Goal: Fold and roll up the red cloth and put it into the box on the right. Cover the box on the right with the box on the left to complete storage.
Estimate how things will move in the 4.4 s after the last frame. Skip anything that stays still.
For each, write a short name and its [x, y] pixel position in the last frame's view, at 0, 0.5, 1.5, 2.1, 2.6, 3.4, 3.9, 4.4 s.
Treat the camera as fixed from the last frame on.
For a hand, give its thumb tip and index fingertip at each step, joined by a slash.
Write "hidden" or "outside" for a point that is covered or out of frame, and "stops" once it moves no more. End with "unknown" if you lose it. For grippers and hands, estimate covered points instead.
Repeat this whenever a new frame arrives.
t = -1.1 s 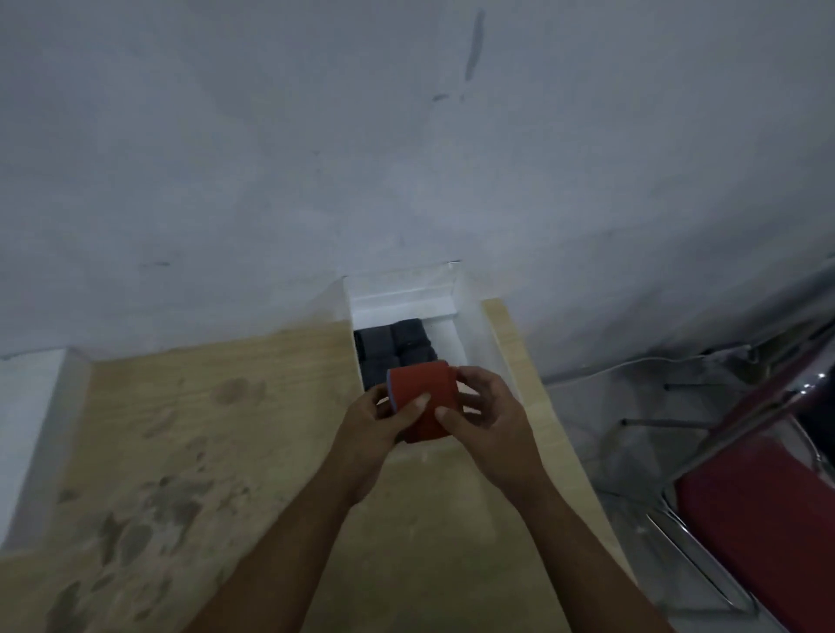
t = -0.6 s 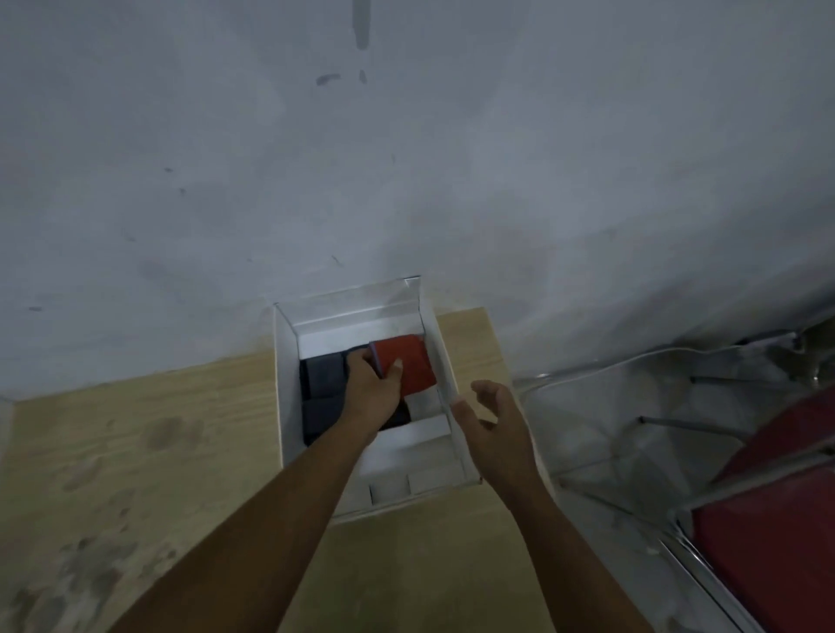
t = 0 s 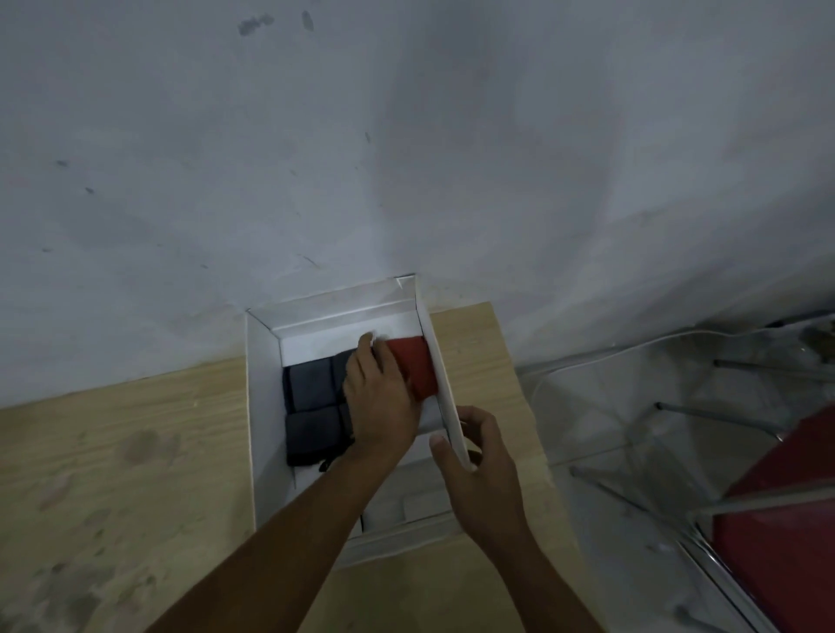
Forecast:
rolled red cloth: [411, 365] [418, 362] [213, 495] [213, 495] [213, 495] [213, 495] [213, 495] hidden
open white cardboard box: [355, 424] [357, 423] outside outside [64, 632] stops
white box lid: outside outside outside outside outside outside outside [4, 601]
left hand: [412, 388]/[381, 342] [415, 384]/[402, 351] outside outside outside outside outside outside
right hand: [434, 437]/[448, 411] [448, 428]/[449, 403] outside/[184, 601] outside outside outside outside outside

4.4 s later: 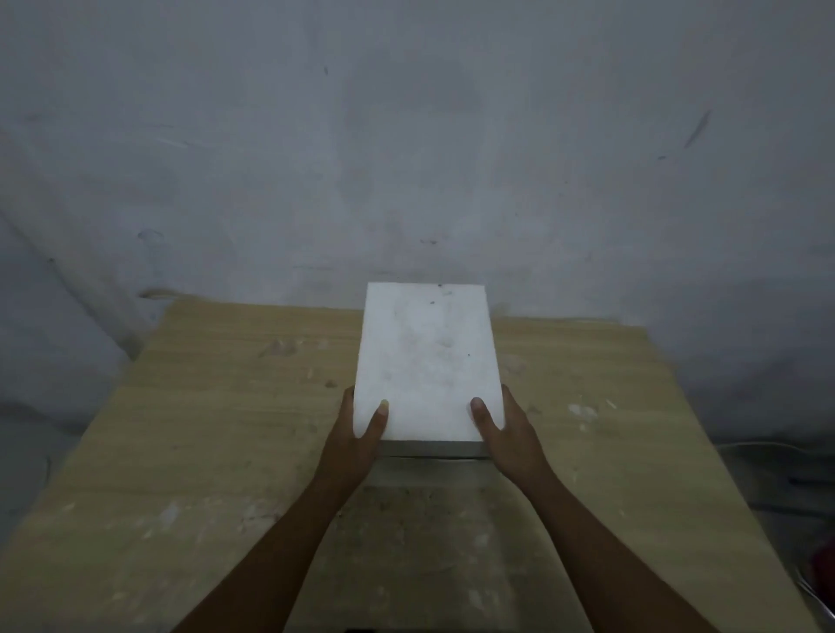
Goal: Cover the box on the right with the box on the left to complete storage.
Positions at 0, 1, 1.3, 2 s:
open white cardboard box: [431, 469] [431, 469] [431, 448] [426, 387]
white box lid: [428, 364] [432, 379] [431, 370] [427, 328]
left hand: [388, 402]/[374, 380] [376, 406]/[359, 394] [380, 388]/[365, 377] [384, 345]/[368, 327]
right hand: [472, 398]/[479, 381] [479, 403]/[491, 388] [475, 395]/[490, 377] [463, 349]/[484, 331]

